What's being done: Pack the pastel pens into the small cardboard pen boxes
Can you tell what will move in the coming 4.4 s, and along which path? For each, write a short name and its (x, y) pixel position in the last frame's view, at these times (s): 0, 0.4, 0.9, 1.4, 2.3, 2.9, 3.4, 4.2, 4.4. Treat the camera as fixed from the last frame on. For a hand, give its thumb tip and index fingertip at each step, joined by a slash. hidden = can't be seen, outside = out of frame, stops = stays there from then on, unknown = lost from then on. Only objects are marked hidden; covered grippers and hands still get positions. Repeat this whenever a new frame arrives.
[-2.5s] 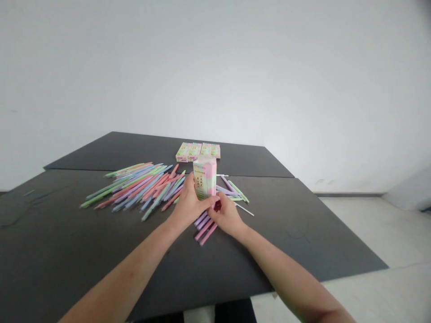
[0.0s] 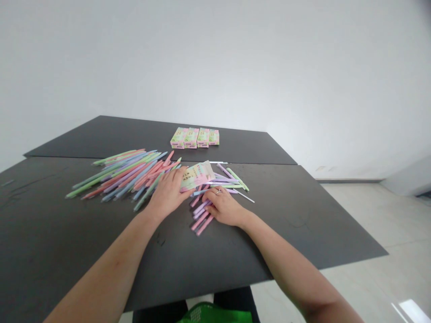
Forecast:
pastel purple pen: (203, 205) (203, 208) (224, 186) (236, 179) (233, 172) (220, 180) (216, 181) hidden hidden
left hand: (191, 189)/(188, 169) (191, 189)/(188, 170) (191, 188)/(189, 171) (191, 191)/(192, 172) stops
right hand: (206, 208)/(203, 204) (205, 208)/(199, 208) (227, 180)/(224, 173) (246, 167)/(244, 172) (244, 168)/(242, 170) (227, 179)/(227, 173) (225, 184)/(220, 175) (221, 186)/(216, 185) (220, 188)/(214, 187)

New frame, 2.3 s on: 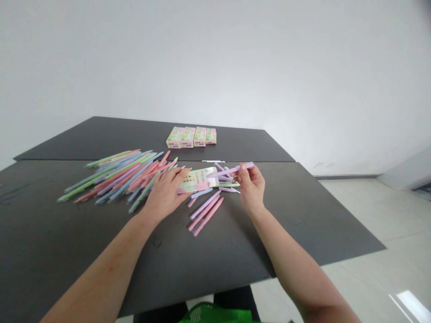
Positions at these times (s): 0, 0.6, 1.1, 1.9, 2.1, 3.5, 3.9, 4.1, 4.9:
pastel purple pen: (231, 170) (217, 179) (214, 180) hidden hidden hidden hidden hidden hidden
pastel purple pen: (205, 205) (205, 205) (205, 205) (205, 205) (205, 205) (203, 208) (204, 208) (204, 207) (219, 182)
right hand: (242, 166)/(239, 168) (225, 177)/(225, 172) (223, 183)/(217, 174) (218, 185)/(213, 184) (218, 187)/(211, 187) (207, 208)/(198, 206) (205, 209)/(198, 207) (206, 209)/(200, 209) (220, 184)/(216, 175)

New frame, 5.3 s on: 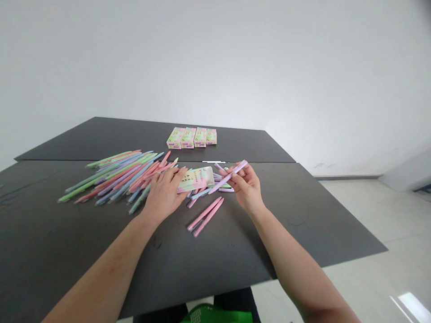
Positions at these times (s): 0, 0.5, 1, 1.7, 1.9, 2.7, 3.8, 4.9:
pastel purple pen: (228, 178) (235, 171) (226, 174) (216, 179) (215, 180) hidden hidden hidden
right hand: (233, 174)/(237, 166) (243, 170)/(253, 161) (237, 172)/(240, 168) (224, 181)/(224, 176) (222, 182)/(221, 178) (217, 186)/(213, 185) (224, 186)/(214, 183) (228, 189)/(224, 189)

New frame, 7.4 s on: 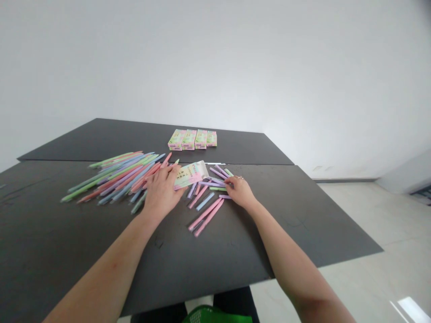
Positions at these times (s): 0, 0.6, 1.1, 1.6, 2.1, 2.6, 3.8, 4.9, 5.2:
pink and green cardboard pen box: (191, 174) (190, 175) (191, 176) (191, 177) (194, 179) (196, 180) (197, 182) stops
pastel purple pen: hidden (216, 173) (215, 171) (231, 167) (232, 170) (227, 171) (215, 179) hidden hidden
left hand: (184, 186)/(181, 166) (183, 186)/(181, 166) (184, 188)/(182, 169) (184, 188)/(182, 171) (187, 190)/(186, 172) (189, 190)/(188, 172) (191, 191)/(192, 173) stops
right hand: (228, 184)/(224, 183) (218, 172)/(217, 173) (215, 174)/(215, 174) (237, 158)/(238, 157) (242, 167)/(248, 162) (235, 172)/(242, 165) (219, 183)/(218, 178) (220, 182)/(214, 179) (215, 184)/(213, 181)

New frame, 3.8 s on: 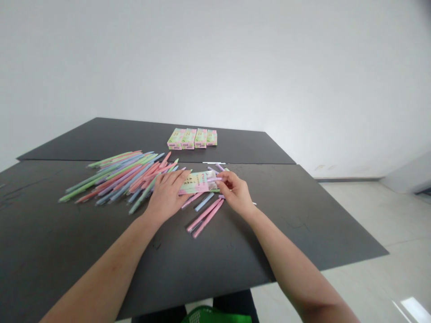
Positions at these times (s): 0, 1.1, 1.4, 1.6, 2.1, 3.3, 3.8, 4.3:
pink and green cardboard pen box: (195, 182) (196, 184) (196, 184) (196, 184) (196, 184) (193, 177) stops
pastel purple pen: hidden hidden hidden hidden hidden (213, 187) (219, 182) (234, 166)
left hand: (190, 192)/(190, 173) (191, 192)/(192, 175) (192, 193)/(193, 175) (192, 193)/(194, 175) (192, 192)/(193, 175) (185, 188)/(184, 169) (183, 185)/(179, 165) (184, 187)/(182, 168)
right hand: (218, 183)/(217, 178) (219, 182)/(213, 179) (214, 184)/(212, 181) (214, 185)/(213, 182) (216, 186)/(210, 184) (218, 188)/(216, 186) (223, 182)/(221, 181) (230, 172)/(230, 169)

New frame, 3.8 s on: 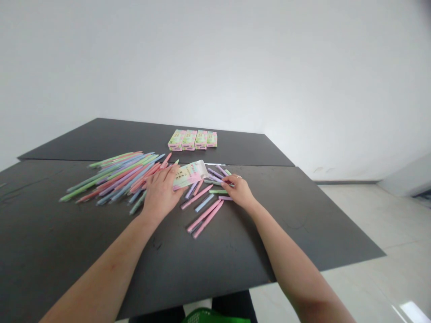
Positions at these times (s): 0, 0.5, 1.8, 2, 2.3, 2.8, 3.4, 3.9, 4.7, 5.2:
pink and green cardboard pen box: (190, 174) (192, 176) (195, 182) (194, 182) (195, 182) (195, 181) (195, 183) stops
pastel purple pen: (220, 183) (234, 167) (228, 173) (228, 172) (227, 174) (223, 174) (216, 178) (214, 181) (214, 182) hidden
left hand: (184, 186)/(180, 166) (185, 188)/(183, 169) (192, 192)/(190, 174) (192, 192)/(190, 173) (191, 191)/(190, 173) (190, 191)/(188, 173) (191, 192)/(191, 173) (191, 192)/(192, 174) stops
right hand: (223, 183)/(221, 183) (231, 174)/(230, 171) (230, 174)/(242, 167) (232, 174)/(243, 167) (229, 175)/(239, 169) (233, 175)/(234, 171) (225, 179)/(220, 175) (220, 185)/(217, 181) (219, 186)/(213, 180) (216, 187)/(213, 183)

